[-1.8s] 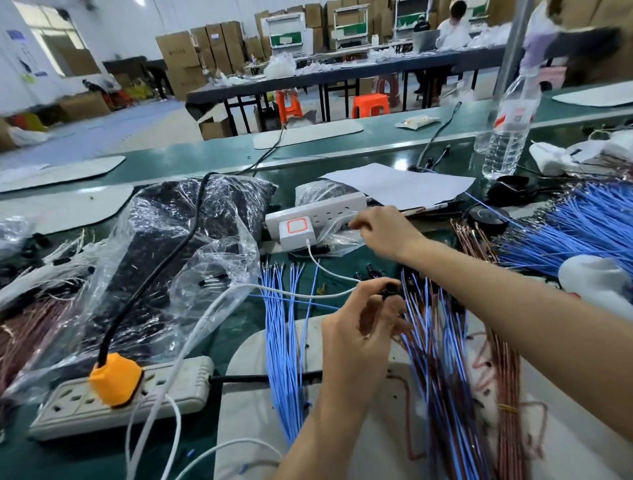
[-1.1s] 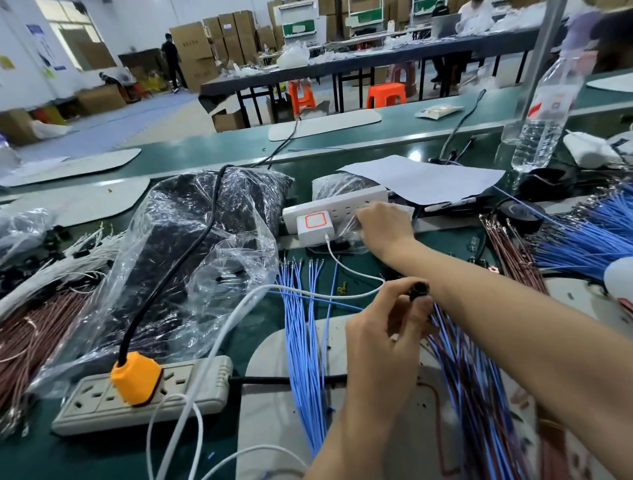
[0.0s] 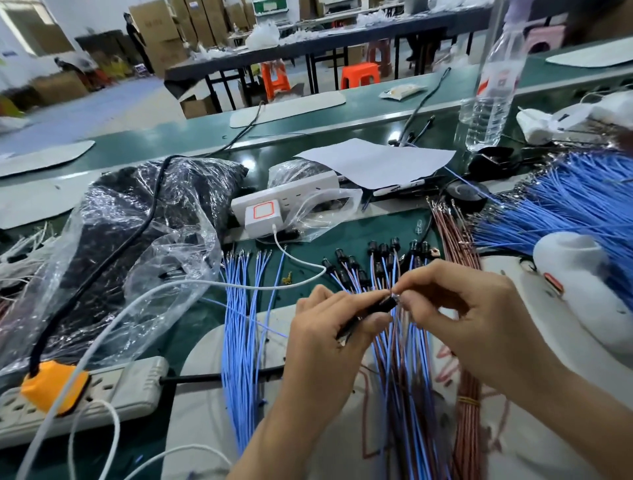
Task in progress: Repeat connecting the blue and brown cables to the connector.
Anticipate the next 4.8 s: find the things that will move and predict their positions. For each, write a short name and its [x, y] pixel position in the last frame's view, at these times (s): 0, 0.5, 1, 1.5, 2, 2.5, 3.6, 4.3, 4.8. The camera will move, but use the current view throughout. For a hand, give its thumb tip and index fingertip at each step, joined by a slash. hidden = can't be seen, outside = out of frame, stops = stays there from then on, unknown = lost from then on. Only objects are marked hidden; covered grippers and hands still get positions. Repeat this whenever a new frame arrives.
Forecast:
black connector with blue and brown wires: [382, 306] [386, 308] [388, 311] [389, 317] [387, 314] [396, 309] [428, 248] hidden hidden
single blue wire: hidden hidden hidden hidden hidden hidden [266, 327] [318, 311] [439, 215]
left hand: [396, 312]/[392, 282] [391, 314]/[397, 302] [397, 322]/[397, 306] [395, 325]/[398, 317] [391, 320]/[398, 323] [394, 313]/[405, 298] [275, 347]/[251, 337] [279, 350]/[289, 355] [262, 369]/[260, 374]
right hand: [399, 294]/[392, 294] [401, 304]/[387, 296] [404, 308]/[387, 303] [403, 321]/[385, 312] [397, 322]/[380, 311] [417, 303]/[373, 317] [431, 263]/[435, 228] [270, 321]/[255, 342] [474, 187]/[461, 192]

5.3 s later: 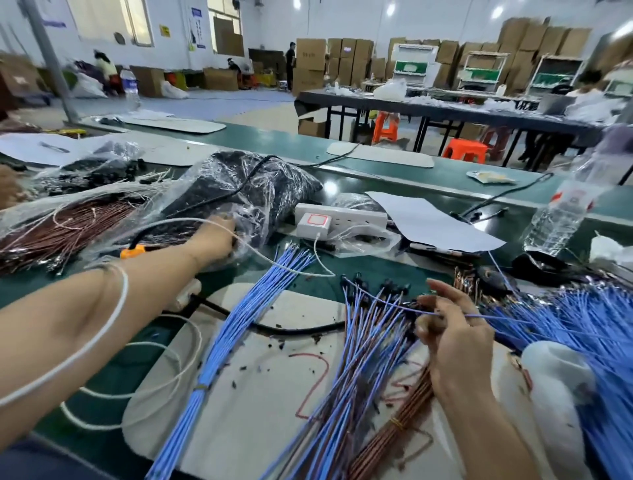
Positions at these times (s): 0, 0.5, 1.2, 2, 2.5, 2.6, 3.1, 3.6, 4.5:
single blue wire: [450, 315] [449, 318] [469, 296] [450, 295] [437, 317] [435, 327] [433, 348] [399, 262] [325, 270]
small black connector: hidden [208, 289] [347, 306] [351, 296] [350, 298] [352, 298] [360, 303] [445, 289] [373, 306]
left hand: [222, 234]/[237, 227] [232, 294]/[210, 296] [356, 307]/[362, 311] [353, 308]/[366, 292] [352, 305]/[360, 294] [351, 306]/[360, 293] [358, 307]/[347, 289] [290, 255]/[308, 245] [365, 310]/[370, 303]
right hand: [439, 299]/[426, 286] [405, 312]/[402, 302] [445, 288]/[429, 280] [424, 290]/[400, 289] [400, 292]/[379, 287] [391, 294]/[371, 292] [362, 302]/[352, 286] [464, 287]/[455, 287] [362, 306]/[369, 289]

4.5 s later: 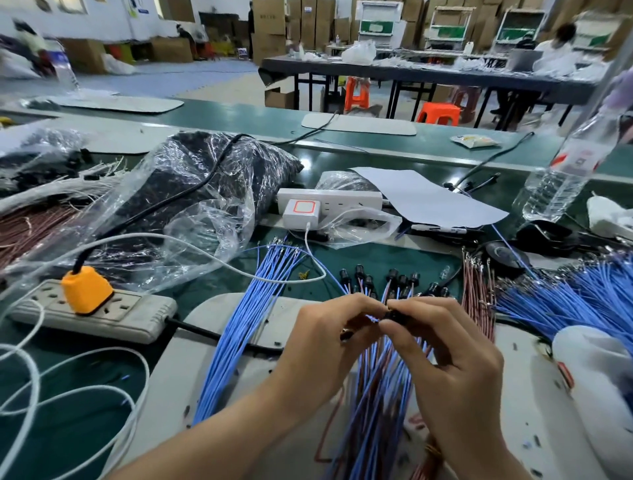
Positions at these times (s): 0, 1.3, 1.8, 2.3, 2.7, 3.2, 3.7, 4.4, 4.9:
left hand: [384, 320]/[388, 310] [371, 310]/[384, 301] [368, 312]/[380, 303] [375, 312]/[383, 301] stops
right hand: [385, 321]/[393, 300] [383, 327]/[383, 298] [385, 325]/[381, 298] [384, 321]/[384, 299] [379, 325]/[381, 302] [382, 327]/[391, 309] [377, 327]/[378, 308] [378, 329]/[383, 306] [379, 328]/[384, 302]

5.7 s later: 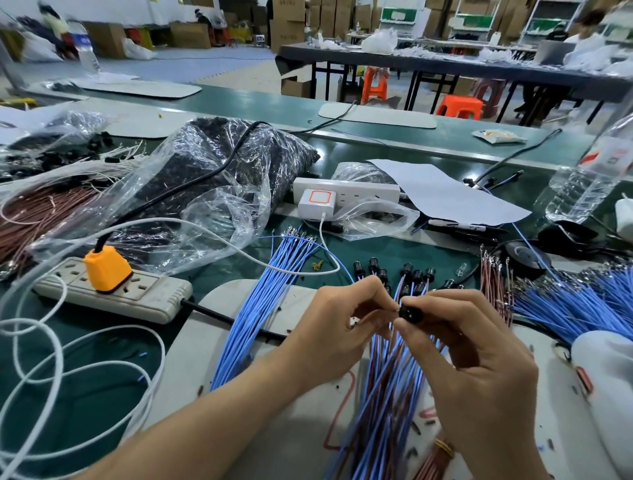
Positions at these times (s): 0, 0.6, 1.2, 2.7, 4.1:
small black connector: [410, 314] [397, 307] [412, 322] [395, 303] [400, 320]
single brown wire: hidden hidden [474, 358] [504, 255] [553, 267]
left hand: [389, 308]/[390, 310] [397, 316]/[404, 296] [417, 330]/[426, 310] [395, 313]/[407, 289] [401, 327]/[411, 309]
right hand: [397, 322]/[404, 303] [473, 314]/[494, 331] [450, 294]/[455, 299] [509, 276]/[485, 275] [507, 281]/[479, 260]

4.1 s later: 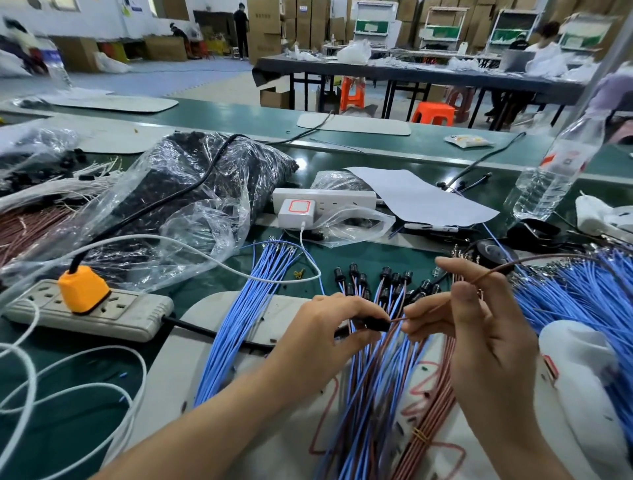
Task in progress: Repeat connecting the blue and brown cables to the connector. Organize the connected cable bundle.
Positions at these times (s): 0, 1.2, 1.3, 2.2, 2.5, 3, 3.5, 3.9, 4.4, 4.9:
single blue wire: [315, 268] [310, 261] [309, 262] [274, 256] [316, 268] [321, 263] [323, 263] [323, 264] [323, 269] [359, 298]
small black connector: [377, 324] [360, 295] [359, 296] [316, 263] [379, 314] [386, 324] [390, 327] [387, 327] [380, 328] [387, 295]
single brown wire: [504, 266] [401, 225] [390, 221] [351, 357] [368, 382] [372, 385] [375, 388] [371, 388] [370, 395] hidden
left hand: [378, 331]/[386, 313] [374, 311]/[365, 291] [369, 311]/[361, 292] [322, 263]/[310, 224] [376, 315]/[387, 294] [380, 321]/[386, 301] [386, 325]/[387, 306] [388, 326]/[382, 309] [380, 329]/[377, 313] [391, 285]/[393, 272]
right hand: [465, 282]/[441, 262] [369, 324]/[364, 309] [368, 329]/[369, 316] [340, 367]/[354, 383] [362, 331]/[374, 333] [370, 332]/[379, 335] [370, 332]/[376, 332] [368, 334]/[372, 332] [357, 335]/[374, 343] [374, 312]/[380, 312]

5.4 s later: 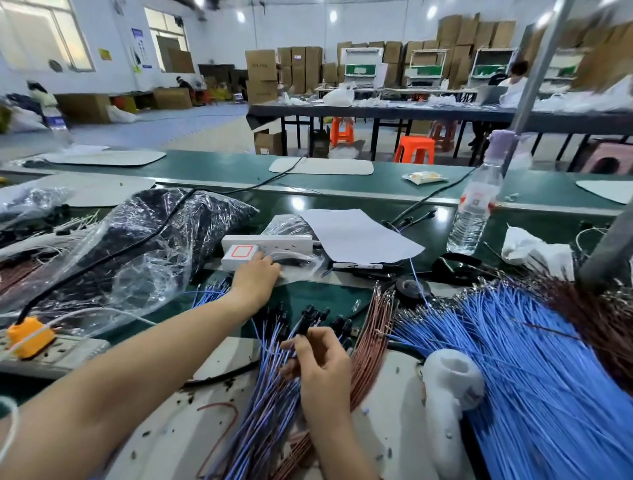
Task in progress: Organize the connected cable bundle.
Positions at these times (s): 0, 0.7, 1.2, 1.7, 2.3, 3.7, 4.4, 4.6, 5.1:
single blue wire: [265, 346] [268, 344] [234, 304] [236, 302] [240, 310] [248, 308] stops
small black connector: [306, 319] [308, 320] [291, 330] [298, 327] [315, 323] [321, 328] [324, 330] stops
left hand: [266, 276]/[272, 270] [291, 273]/[299, 275] [298, 313]/[298, 314] [298, 317]/[304, 322] [317, 328]/[323, 314] [319, 331]/[330, 314] stops
right hand: [297, 334]/[293, 342] [303, 333]/[297, 334] [292, 340]/[288, 333] [300, 335]/[304, 321] [335, 321]/[332, 322] [331, 328]/[343, 307] [322, 338]/[324, 325] [326, 342]/[325, 331] [320, 341]/[324, 341]

